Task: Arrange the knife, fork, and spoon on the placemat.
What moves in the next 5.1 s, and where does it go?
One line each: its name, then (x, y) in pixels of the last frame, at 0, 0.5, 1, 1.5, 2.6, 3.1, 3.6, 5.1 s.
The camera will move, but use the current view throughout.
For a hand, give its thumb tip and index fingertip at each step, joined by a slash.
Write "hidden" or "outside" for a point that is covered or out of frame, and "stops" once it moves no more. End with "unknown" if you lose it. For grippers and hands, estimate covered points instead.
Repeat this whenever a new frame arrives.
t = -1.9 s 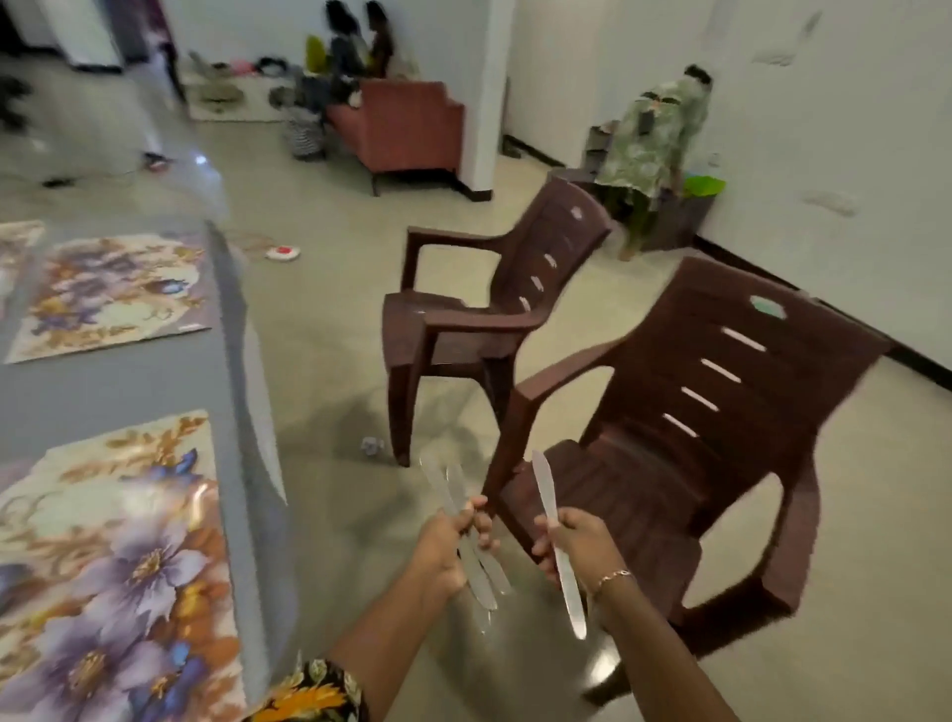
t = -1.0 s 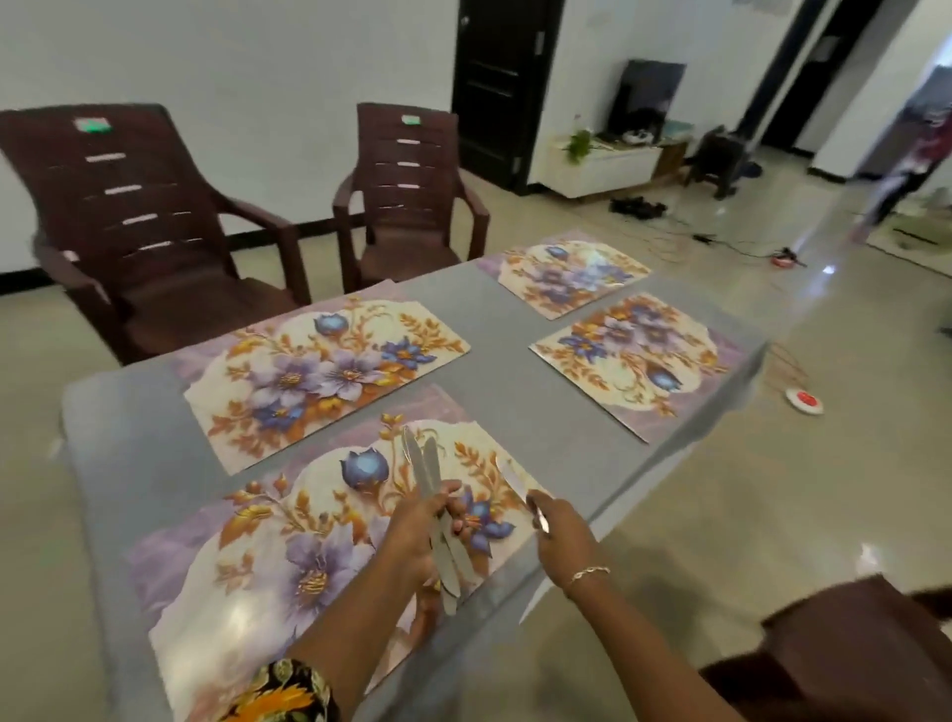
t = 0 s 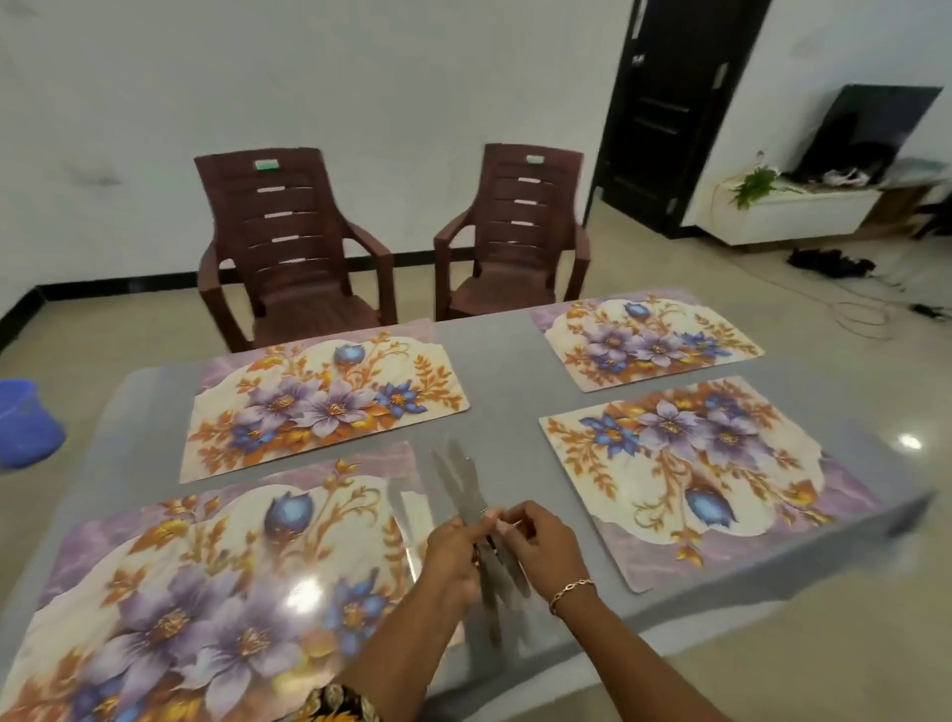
silver table knife: hidden (703, 455) (792, 441) (784, 430) stops
silver table knife: hidden hidden hidden hidden (950, 301) (840, 243) (726, 219) (583, 291)
silver table knife: (479, 536) (665, 508) (700, 457) (788, 442) (907, 329) (803, 271) (712, 255) (615, 317)
left hand: (500, 516)/(503, 515) (669, 473)/(683, 474) (701, 434)/(712, 432) (780, 416)/(799, 416) (890, 310)/(903, 309) (790, 257)/(794, 256) (698, 247)/(702, 242) (616, 322)/(607, 319)
right hand: (499, 520)/(501, 523) (733, 497)/(714, 482) (822, 467)/(807, 462) (840, 454)/(830, 453) (924, 321)/(930, 319) (815, 259)/(818, 258) (709, 239)/(715, 236) (557, 323)/(565, 323)

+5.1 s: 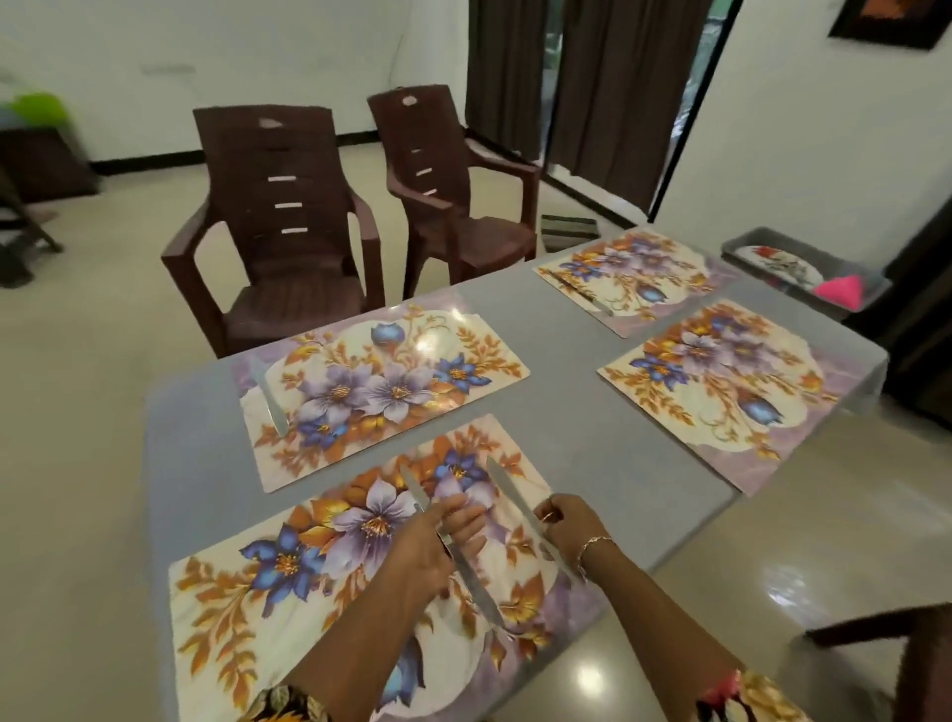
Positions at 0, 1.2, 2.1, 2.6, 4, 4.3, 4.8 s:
silver table knife: (531, 518) (595, 465) hidden hidden hidden hidden hidden
silver table knife: (452, 548) (800, 398) (798, 330) (778, 339) hidden hidden hidden
left hand: (456, 505)/(472, 506) (805, 369)/(830, 373) (806, 347)/(758, 331) (808, 333)/(771, 351) (883, 238)/(857, 233) (857, 232)/(835, 231) (790, 235)/(777, 237)
right hand: (550, 526)/(537, 522) (803, 406)/(820, 411) (803, 334)/(782, 324) (798, 368)/(783, 349) (914, 244)/(900, 240) (883, 233)/(870, 232) (814, 251)/(804, 252)

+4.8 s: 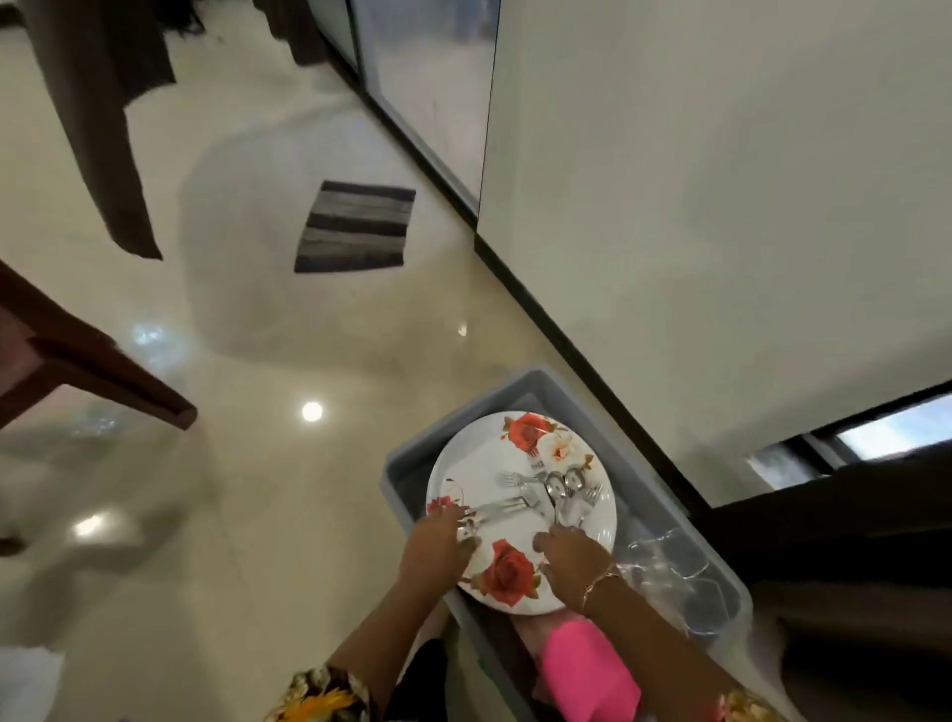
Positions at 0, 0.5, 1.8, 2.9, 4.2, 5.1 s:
silver fork: hidden hidden hidden hidden (294, 599) outside
silver fork: hidden hidden hidden hidden (277, 614) outside
silver fork: hidden hidden hidden hidden (291, 594) outside
silver fork: hidden hidden hidden hidden (276, 601) outside
left hand: (478, 528)/(466, 503) (447, 490)/(445, 481) (492, 480)/(488, 473) (526, 493)/(546, 471) (235, 522)/(220, 560) outside
right hand: (545, 564)/(536, 541) (508, 551)/(497, 529) (540, 448)/(539, 442) (613, 479)/(611, 485) (267, 568)/(244, 591) outside

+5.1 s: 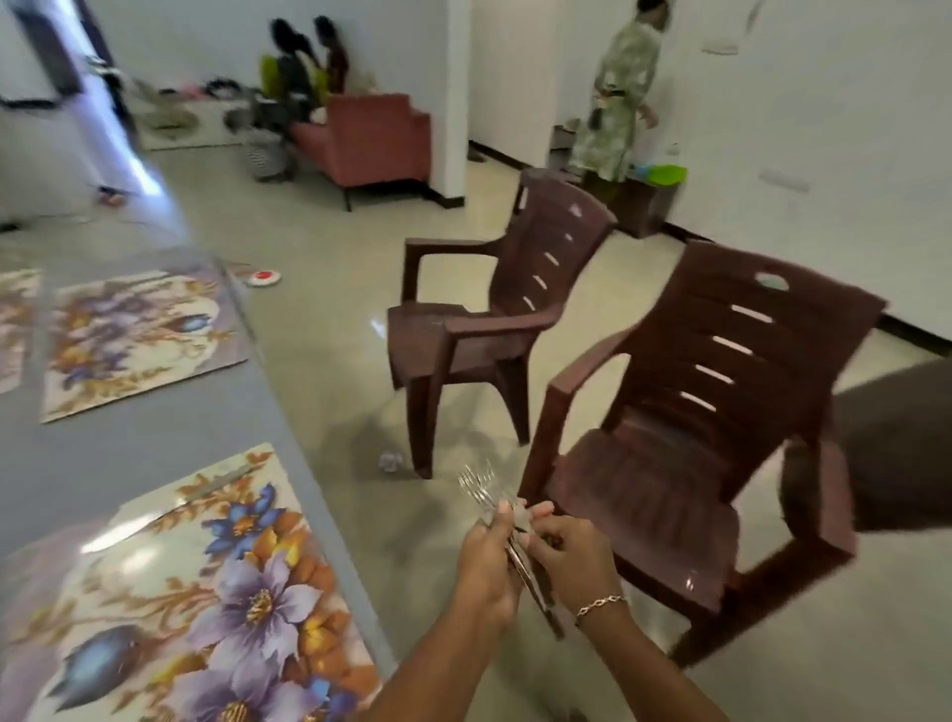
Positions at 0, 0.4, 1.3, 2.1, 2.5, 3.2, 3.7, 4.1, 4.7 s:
silver fork: (513, 551) (442, 446) outside outside outside hidden hidden hidden hidden
silver fork: (509, 548) (430, 455) outside (185, 673) (203, 386) (172, 374) stops
silver fork: (509, 548) (429, 448) outside (185, 670) (196, 397) (137, 380) (118, 316) (146, 231) (167, 181)
silver fork: (506, 551) (427, 462) outside (209, 682) (227, 414) (169, 396) (149, 335) (165, 262) (172, 214)
left hand: (508, 507)/(537, 514) (407, 437)/(434, 423) outside (158, 683)/(147, 661) (194, 411)/(191, 397) (139, 391)/(137, 388) (116, 330)/(122, 316) (138, 253)/(140, 246) (154, 210)/(154, 201)
right hand: (519, 534)/(523, 549) (454, 458)/(458, 453) outside (196, 673)/(201, 638) (213, 388)/(218, 380) (192, 372)/(189, 361) (136, 325)/(142, 315) (160, 251)/(165, 242) (178, 197)/(176, 190)

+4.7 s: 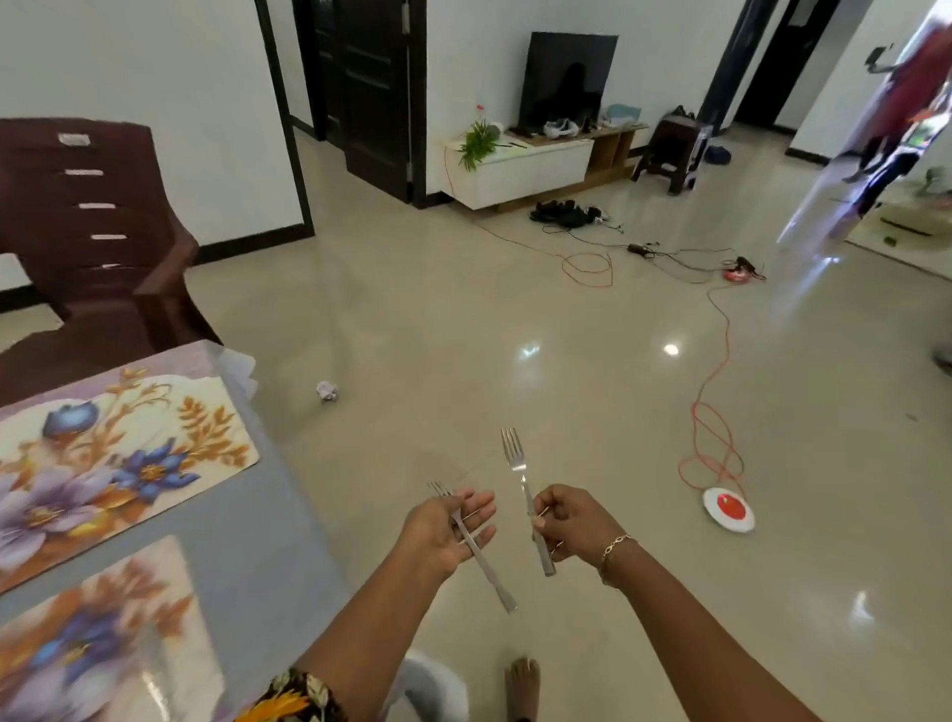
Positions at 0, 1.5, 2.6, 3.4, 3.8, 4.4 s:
silver fork: (528, 502) (297, 247) (122, 343) (165, 378) (165, 378) hidden
silver fork: (472, 546) (295, 262) (195, 347) (171, 392) outside outside
left hand: (464, 507)/(479, 497) (279, 274)/(276, 267) (183, 367)/(167, 369) (165, 414)/(149, 428) outside outside
right hand: (535, 522)/(536, 518) (309, 264)/(307, 257) (128, 365)/(125, 350) (134, 412)/(129, 393) outside outside

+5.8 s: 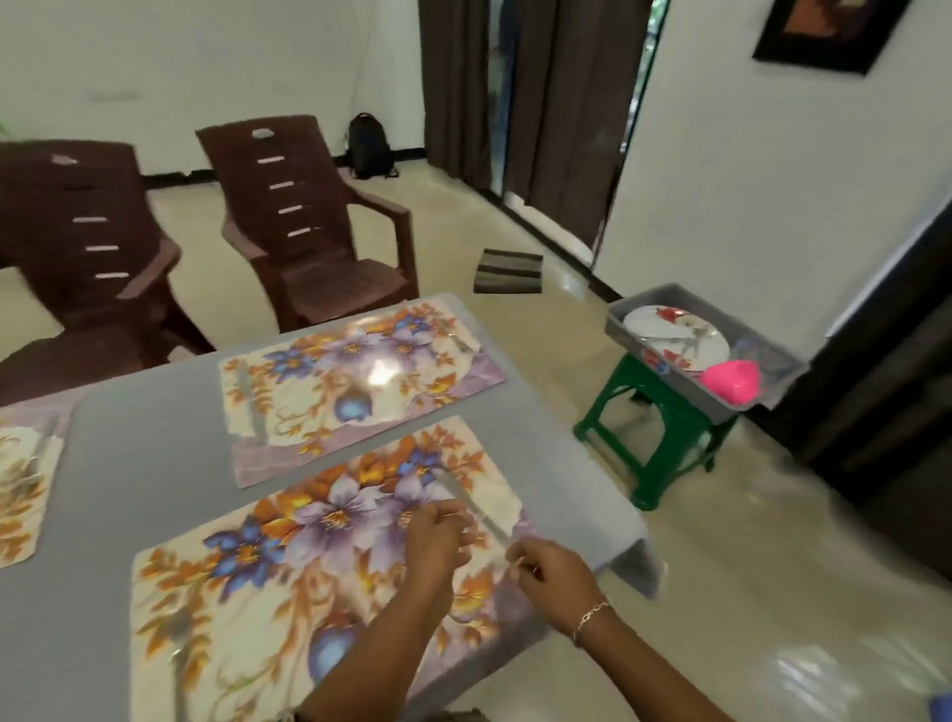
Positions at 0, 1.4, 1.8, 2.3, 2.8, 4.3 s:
left hand: (461, 521)/(468, 510) (706, 309)/(710, 307) (671, 320)/(674, 317) (661, 335)/(666, 333) (658, 332)/(664, 331) (679, 343)/(677, 343)
right hand: (519, 566)/(501, 560) (745, 321)/(732, 323) (686, 333)/(678, 333) (658, 341)/(660, 341) (699, 346)/(704, 349) (690, 352)/(688, 355)

